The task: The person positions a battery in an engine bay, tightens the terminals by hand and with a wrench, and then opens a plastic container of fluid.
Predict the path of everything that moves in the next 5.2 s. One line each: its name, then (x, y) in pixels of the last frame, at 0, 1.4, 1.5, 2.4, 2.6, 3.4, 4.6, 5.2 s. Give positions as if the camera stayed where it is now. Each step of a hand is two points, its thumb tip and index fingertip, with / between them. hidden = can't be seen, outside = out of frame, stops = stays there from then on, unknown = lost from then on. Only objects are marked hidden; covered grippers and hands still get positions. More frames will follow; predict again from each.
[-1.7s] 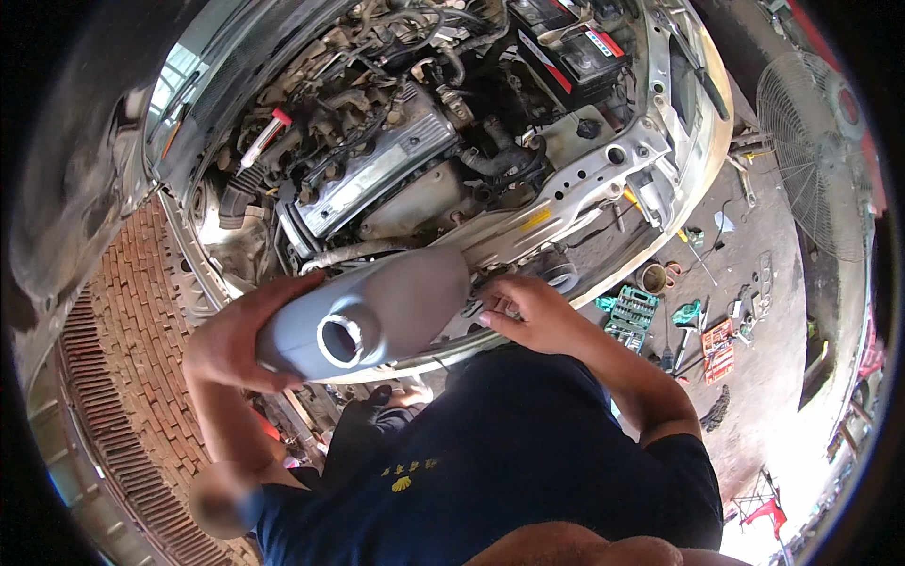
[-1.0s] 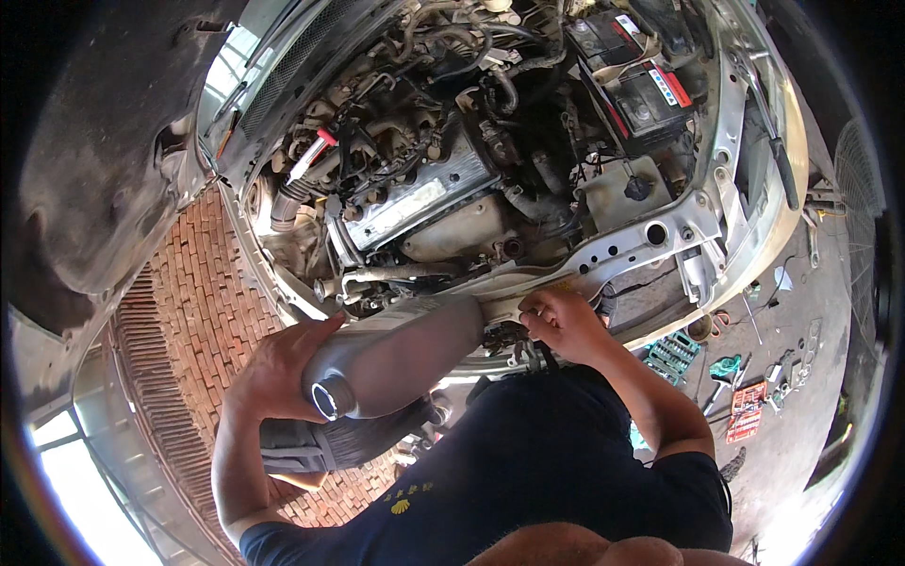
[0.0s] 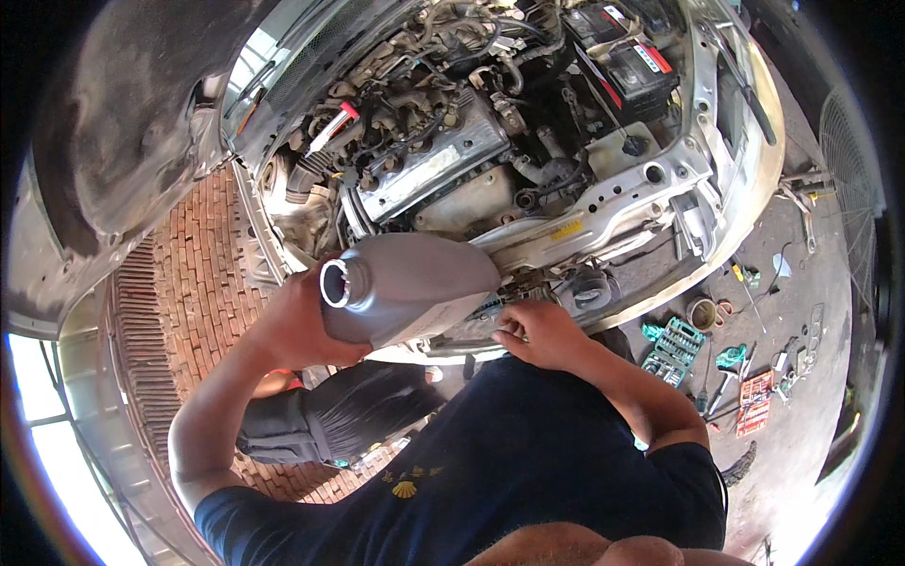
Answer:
gray plastic jug: (410, 289) (641, 305) (635, 302) (550, 286) (537, 279) (616, 290) (602, 287) (601, 283)
left hand: (360, 350)/(354, 266) (557, 387)/(558, 275) (555, 382)/(553, 275) (535, 358)/(528, 263) (525, 353)/(518, 254) (518, 336)/(532, 244) (509, 322)/(527, 238) (510, 320)/(529, 241)
right hand: (499, 338)/(507, 325) (716, 331)/(694, 294) (716, 328)/(693, 290) unknown

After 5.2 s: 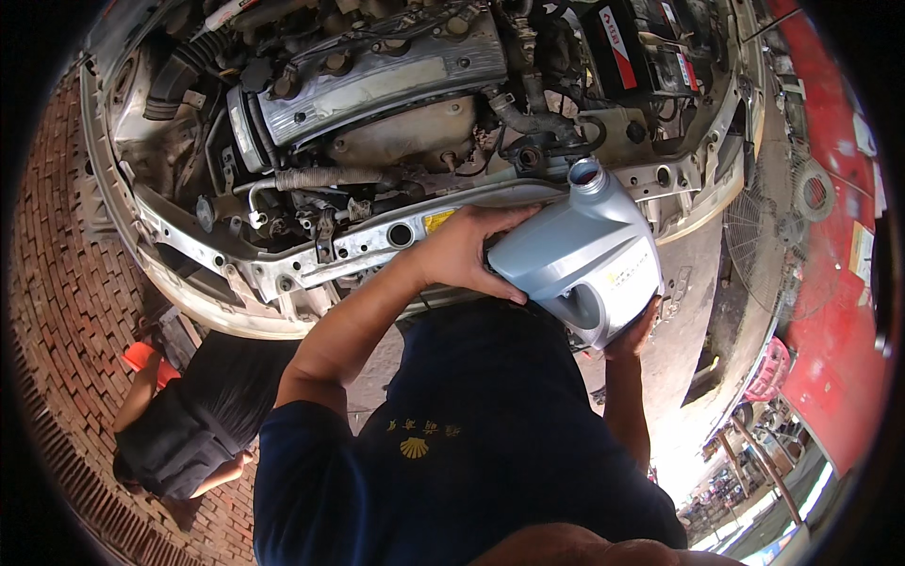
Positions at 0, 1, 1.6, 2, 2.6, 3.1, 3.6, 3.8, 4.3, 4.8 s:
gray plastic jug: (583, 259) (586, 259) (586, 259) (585, 257) (586, 256) (587, 256) (586, 258) (583, 255) (618, 242) (660, 282)
left hand: (514, 306)/(533, 210) (516, 295)/(534, 209) (516, 295)/(533, 208) (516, 295)/(532, 208) (516, 296)/(530, 208) (518, 295)/(532, 209) (517, 295)/(531, 207) (517, 294)/(534, 205) (566, 354)/(576, 223) (602, 411)/(576, 322)
right hand: (663, 298)/(637, 266) (668, 299)/(642, 269) (665, 298)/(644, 268) (662, 300)/(643, 269) (666, 296)/(641, 268) (667, 296)/(642, 269) (667, 300)/(643, 269) (663, 294)/(639, 265) (655, 275)/(631, 249) (634, 258)/(604, 233)

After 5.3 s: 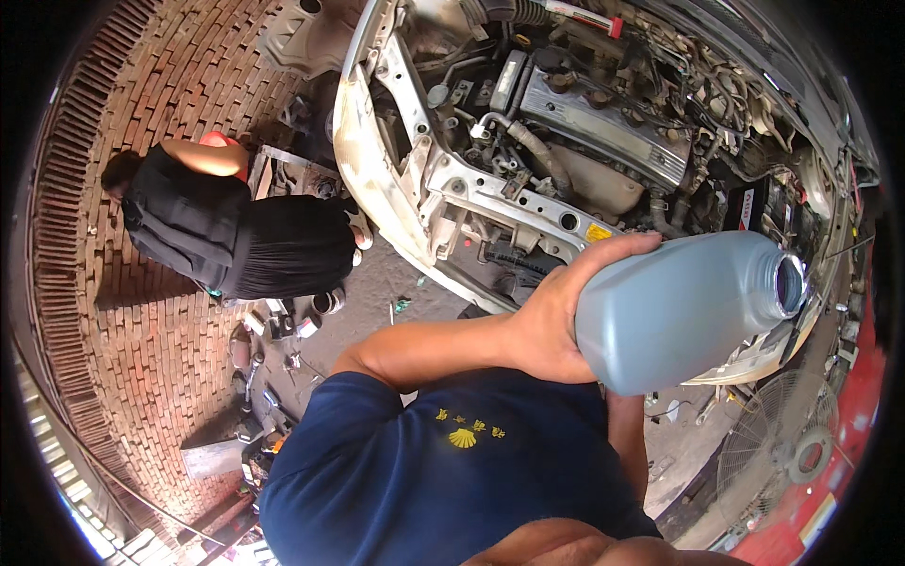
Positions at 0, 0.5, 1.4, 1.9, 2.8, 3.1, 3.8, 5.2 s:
gray plastic jug: (683, 310) (649, 330) (642, 289) (506, 236) (565, 220) (554, 238) (624, 211) (581, 217)
left hand: (622, 374)/(646, 241) (579, 397)/(608, 269) (575, 342)/(576, 209) (507, 283)/(471, 188) (531, 286)/(516, 179) (513, 248)/(506, 184) (576, 211)/(574, 176) (572, 216)/(569, 189)
right hand: (649, 332)/(627, 312) (637, 329)/(615, 312) (623, 290)/(598, 279) (577, 254)/(541, 254) (601, 265)/(616, 141) (575, 298)/(615, 165) (631, 284)/(688, 201) (610, 303)/(664, 234)

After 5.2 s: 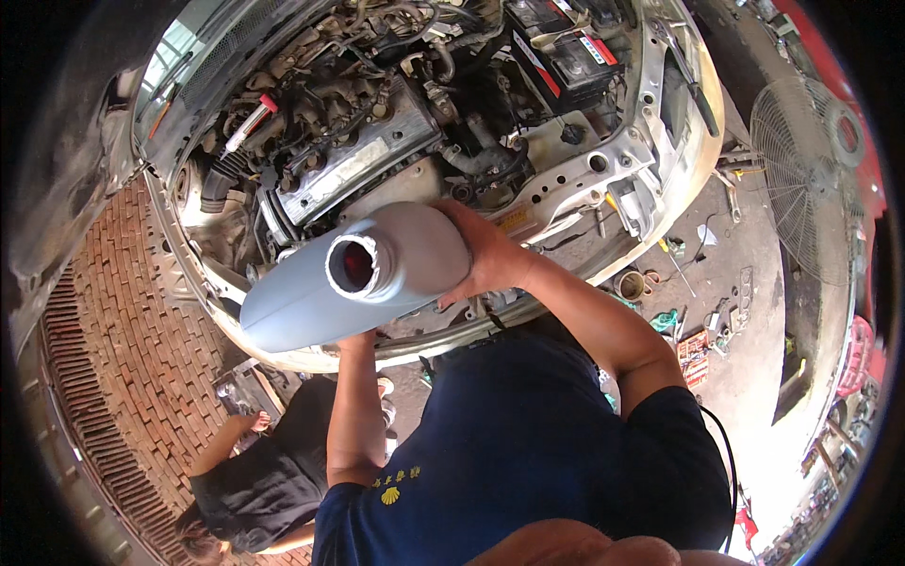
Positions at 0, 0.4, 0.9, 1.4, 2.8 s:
gray plastic jug: (359, 277) (359, 294) (378, 311) (455, 194) (412, 476)
left hand: (367, 273)/(350, 256) (392, 276)/(374, 263) (409, 286)/(390, 276) (385, 317)/(307, 261) (418, 505)/(387, 461)
right hand: (444, 306)/(429, 205) (456, 295)/(427, 217) (474, 295)/(434, 225) (525, 241)/(501, 201) (417, 445)/(375, 447)

